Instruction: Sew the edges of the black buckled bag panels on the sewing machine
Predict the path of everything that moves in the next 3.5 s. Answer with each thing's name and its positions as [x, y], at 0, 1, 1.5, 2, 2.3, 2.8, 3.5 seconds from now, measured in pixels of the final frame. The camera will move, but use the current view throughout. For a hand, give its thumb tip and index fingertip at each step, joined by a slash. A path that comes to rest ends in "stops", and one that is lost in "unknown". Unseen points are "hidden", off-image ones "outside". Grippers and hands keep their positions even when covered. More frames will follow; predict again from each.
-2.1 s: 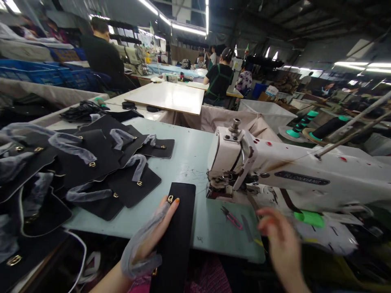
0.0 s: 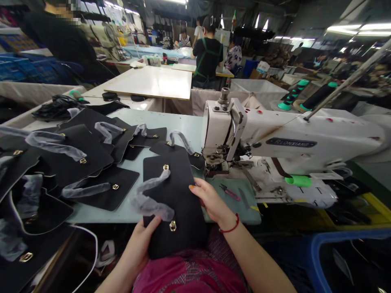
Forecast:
black bag panel with buckles and wrapped handle: [173, 202] [164, 203] [156, 208] [190, 195] [173, 213] [206, 238] [184, 222]
right hand: [189, 188]/[183, 181] [153, 240]/[156, 216] [146, 251]/[145, 226] [200, 220]/[192, 213] [182, 237]/[180, 244] unknown

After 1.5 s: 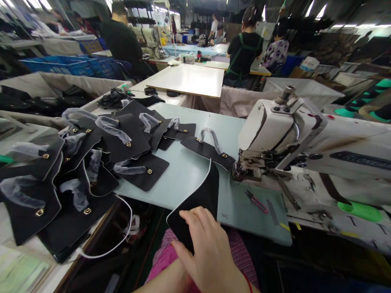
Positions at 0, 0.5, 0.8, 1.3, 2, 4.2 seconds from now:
black bag panel with buckles and wrapped handle: [199, 203] [231, 198] [232, 216] [258, 251] [227, 225] [205, 220]
right hand: [178, 239]/[180, 216] [234, 225]/[225, 216] [224, 239]/[218, 245] unknown

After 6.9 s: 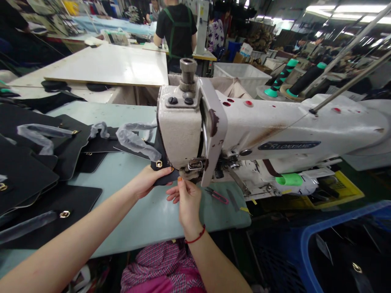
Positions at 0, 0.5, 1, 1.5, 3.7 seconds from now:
black bag panel with buckles and wrapped handle: [159, 155] [153, 145] [141, 163] [142, 191] [142, 201]
pink thread snips: [217, 195] [217, 195] [217, 195] [217, 195] [209, 192]
left hand: [173, 169]/[173, 169] [172, 172]/[170, 174] [172, 184]/[170, 180] [184, 193]/[183, 187] [148, 191]/[162, 179]
right hand: [181, 178]/[172, 189] [181, 178]/[173, 190] [184, 180]/[182, 196] [189, 178]/[192, 196] [210, 195]/[208, 188]

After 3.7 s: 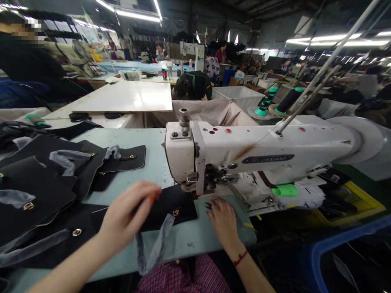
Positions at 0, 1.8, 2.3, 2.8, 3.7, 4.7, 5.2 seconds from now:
black bag panel with buckles and wrapped handle: [150, 212] [144, 214] [143, 215] [140, 220] [139, 219] [138, 219] [138, 209]
right hand: [211, 210]/[210, 202] [189, 200]/[196, 212] [190, 215]/[187, 230] [191, 214]/[185, 228] [189, 214]/[185, 232] [190, 215]/[188, 233] [190, 207]/[187, 225]

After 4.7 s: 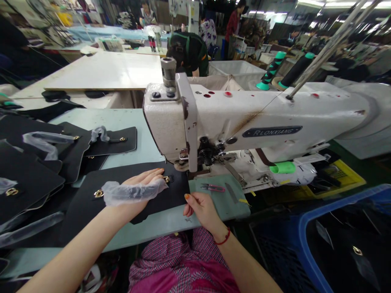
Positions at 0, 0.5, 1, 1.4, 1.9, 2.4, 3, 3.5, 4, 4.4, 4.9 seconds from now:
black bag panel with buckles and wrapped handle: [129, 199] [127, 191] [135, 180] [152, 177] [145, 182] [144, 180] [146, 182] [143, 182] [142, 178] [140, 184] [145, 201]
right hand: [187, 194]/[185, 210] [186, 187]/[184, 204] [184, 175]/[183, 192] [183, 172]/[181, 189] [183, 173]/[182, 187] [185, 178]/[182, 186] [183, 179]/[184, 185] [183, 178]/[184, 184] [182, 192]/[182, 199] [180, 201]/[182, 208] [183, 201]/[182, 208]

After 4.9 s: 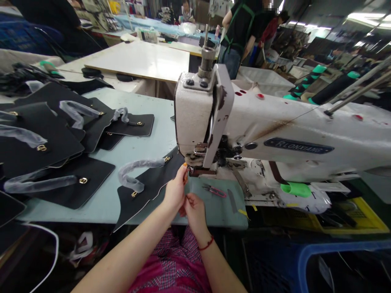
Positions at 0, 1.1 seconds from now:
black bag panel with buckles and wrapped handle: [148, 186] [155, 209]
left hand: [185, 166]/[186, 175] [189, 165]/[196, 162]
right hand: [183, 196]/[180, 203] [183, 172]/[183, 186]

